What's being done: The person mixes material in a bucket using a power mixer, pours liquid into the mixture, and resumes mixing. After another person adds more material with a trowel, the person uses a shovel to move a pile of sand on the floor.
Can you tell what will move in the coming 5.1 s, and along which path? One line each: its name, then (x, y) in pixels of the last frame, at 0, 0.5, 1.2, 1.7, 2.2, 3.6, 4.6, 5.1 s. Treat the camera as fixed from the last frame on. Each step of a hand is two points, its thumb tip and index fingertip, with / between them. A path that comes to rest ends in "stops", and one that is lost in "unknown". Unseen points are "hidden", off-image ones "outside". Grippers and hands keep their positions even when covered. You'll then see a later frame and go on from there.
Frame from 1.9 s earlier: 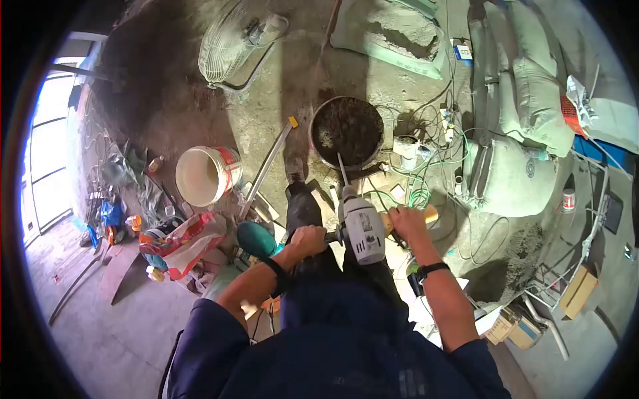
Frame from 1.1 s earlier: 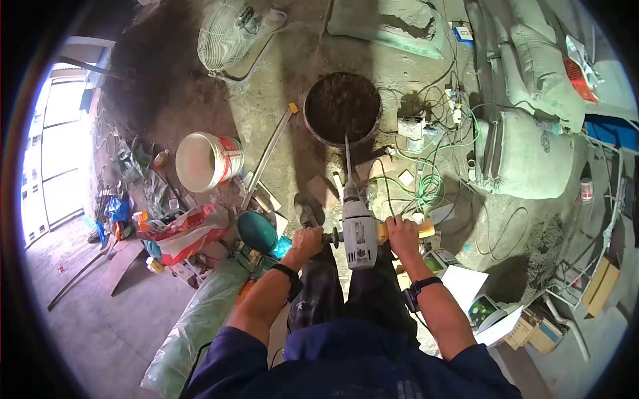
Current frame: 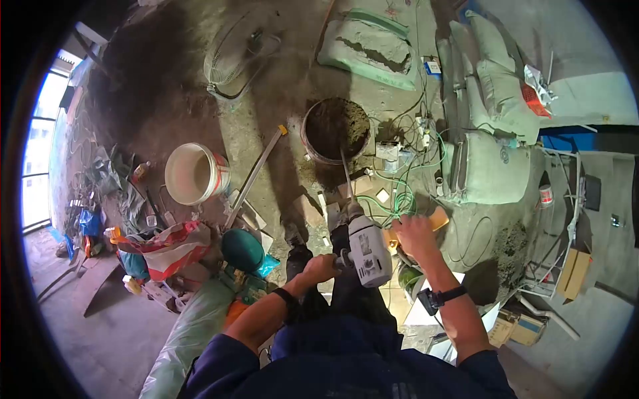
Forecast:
power mixer with gray body and yellow handle: (367, 249) (374, 196) (383, 219) (374, 246) (363, 256) (392, 211) (402, 208) (391, 207)
left hand: (340, 272)/(335, 264) (348, 229)/(338, 223) (353, 234)/(349, 229) (348, 255)/(342, 251) (333, 265)/(328, 260) (366, 229)/(362, 224) (230, 205)/(234, 205) (190, 189)/(187, 190)
right hand: (403, 232)/(401, 228) (407, 174)/(404, 171) (410, 206)/(407, 201) (404, 233)/(401, 229) (395, 245)/(393, 240) (417, 191)/(414, 188) (420, 193)/(412, 183) (338, 175)/(337, 162)

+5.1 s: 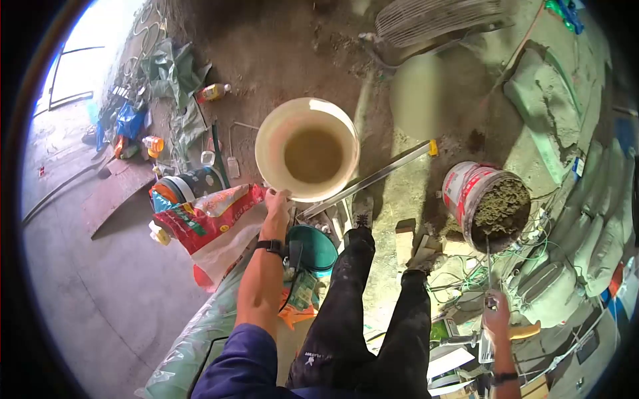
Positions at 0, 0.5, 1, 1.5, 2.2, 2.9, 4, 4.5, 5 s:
power mixer with gray body and yellow handle: (488, 337) (488, 337) (488, 337) (488, 337) (488, 337) (488, 337) (491, 330) (483, 331) (479, 328)
white plastic water bucket with red label: (308, 151) (397, 222) (476, 269) (497, 262) (498, 263) (394, 207) (346, 179) stops
left hand: (290, 190)/(282, 184) (382, 277)/(360, 259) (488, 330)/(486, 314) (518, 317)/(519, 300) (518, 313)/(519, 299) (354, 241)/(348, 234) (471, 336)/(467, 324) (466, 345)/(470, 336) (459, 338)/(465, 331)
right hand: (486, 310)/(494, 295) (433, 266)/(428, 252) (477, 300)/(466, 290) (487, 288)/(477, 284) (485, 285)/(476, 279) (430, 291)/(439, 275) (514, 335)/(521, 324) (505, 331)/(507, 328) (502, 332)/(506, 327)

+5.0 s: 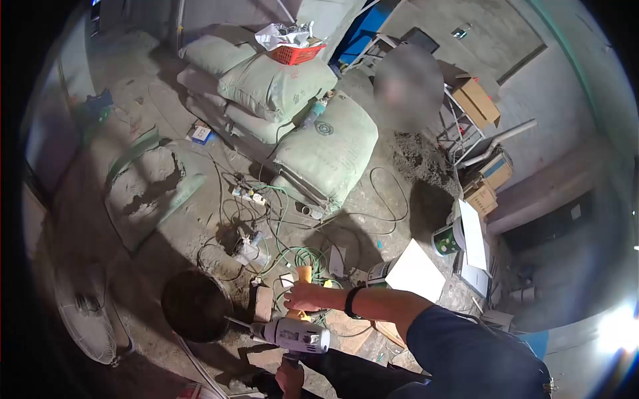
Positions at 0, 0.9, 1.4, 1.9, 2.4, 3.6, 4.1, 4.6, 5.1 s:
power mixer with gray body and yellow handle: (296, 335) (296, 335) (295, 336) (286, 333) (283, 327) hidden hidden hidden hidden
left hand: (297, 366)/(290, 359) (300, 367)/(292, 359) (299, 365)/(294, 363) (293, 371)/(277, 364) outside (378, 244)/(373, 247) (403, 163)/(401, 166) (387, 132)/(383, 134) (401, 110)/(400, 113)
right hand: (299, 306)/(293, 302) (295, 304)/(291, 301) (295, 304)/(293, 302) (382, 310)/(378, 300) outside (463, 287)/(458, 293) (453, 239)/(450, 243) (460, 209)/(457, 214) (462, 152)/(460, 154)

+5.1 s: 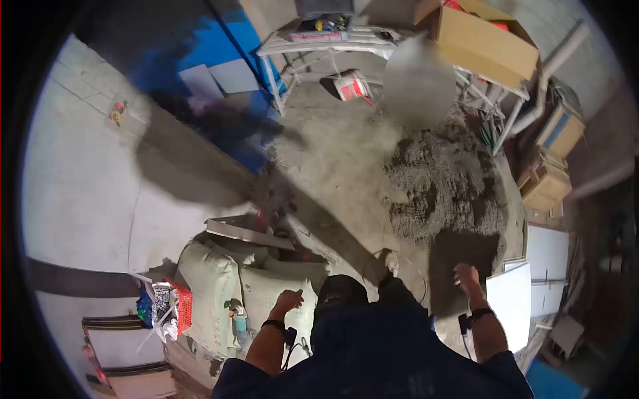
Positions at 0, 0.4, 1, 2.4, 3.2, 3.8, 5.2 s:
left hand: (301, 295)/(302, 299) (300, 228)/(300, 225) (271, 150)/(268, 148) (296, 149)/(293, 154) (316, 161)/(304, 168) (311, 161)/(305, 166) (450, 272)/(449, 277)
right hand: (457, 270)/(454, 273) (445, 183)/(447, 178) (381, 126)/(384, 124) (336, 78)/(338, 80) (329, 80)/(331, 81) (336, 80)/(339, 81) (296, 286)/(296, 289)

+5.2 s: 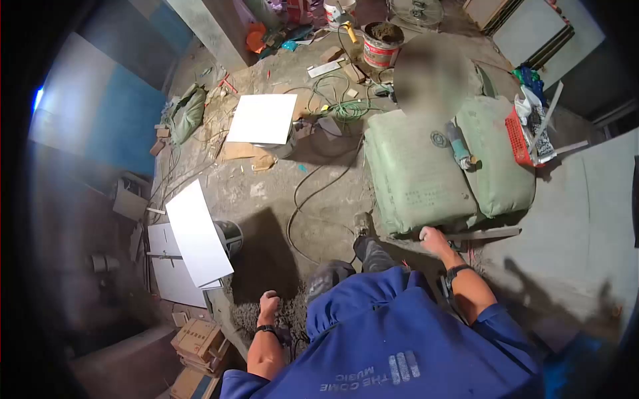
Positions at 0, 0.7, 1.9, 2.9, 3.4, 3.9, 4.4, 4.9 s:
power mixer with gray body and yellow handle: (344, 19) (344, 19) (346, 21) (344, 15) outside stops
left hand: (276, 298)/(274, 290) (256, 153)/(261, 152) (334, 3)/outside (325, 9)/(325, 11) outside/(323, 2) stops
right hand: (422, 243)/(421, 238) (404, 183)/(406, 183) (347, 29)/(356, 25) (357, 13)/(359, 13) outside stops

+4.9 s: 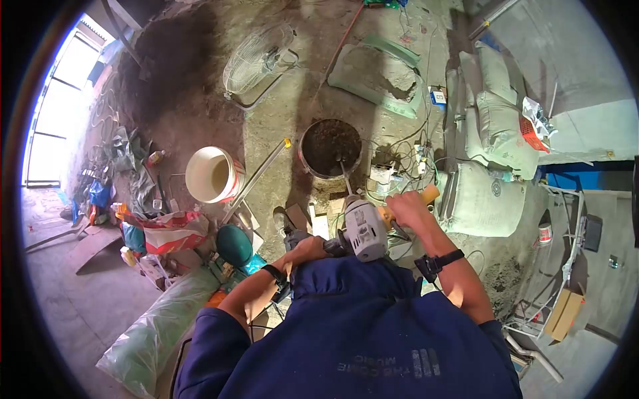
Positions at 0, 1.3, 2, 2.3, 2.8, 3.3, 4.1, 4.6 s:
power mixer with gray body and yellow handle: (364, 228) (363, 235) (364, 241) (365, 242) (366, 240) (367, 239) (366, 236) (362, 227)
right hand: (399, 213)/(395, 207) (396, 217)/(394, 212) (399, 226)/(396, 222) (401, 226)/(398, 222) (398, 224)/(396, 221) (397, 223)/(396, 219) (395, 221)/(394, 218) (391, 210)/(392, 208)

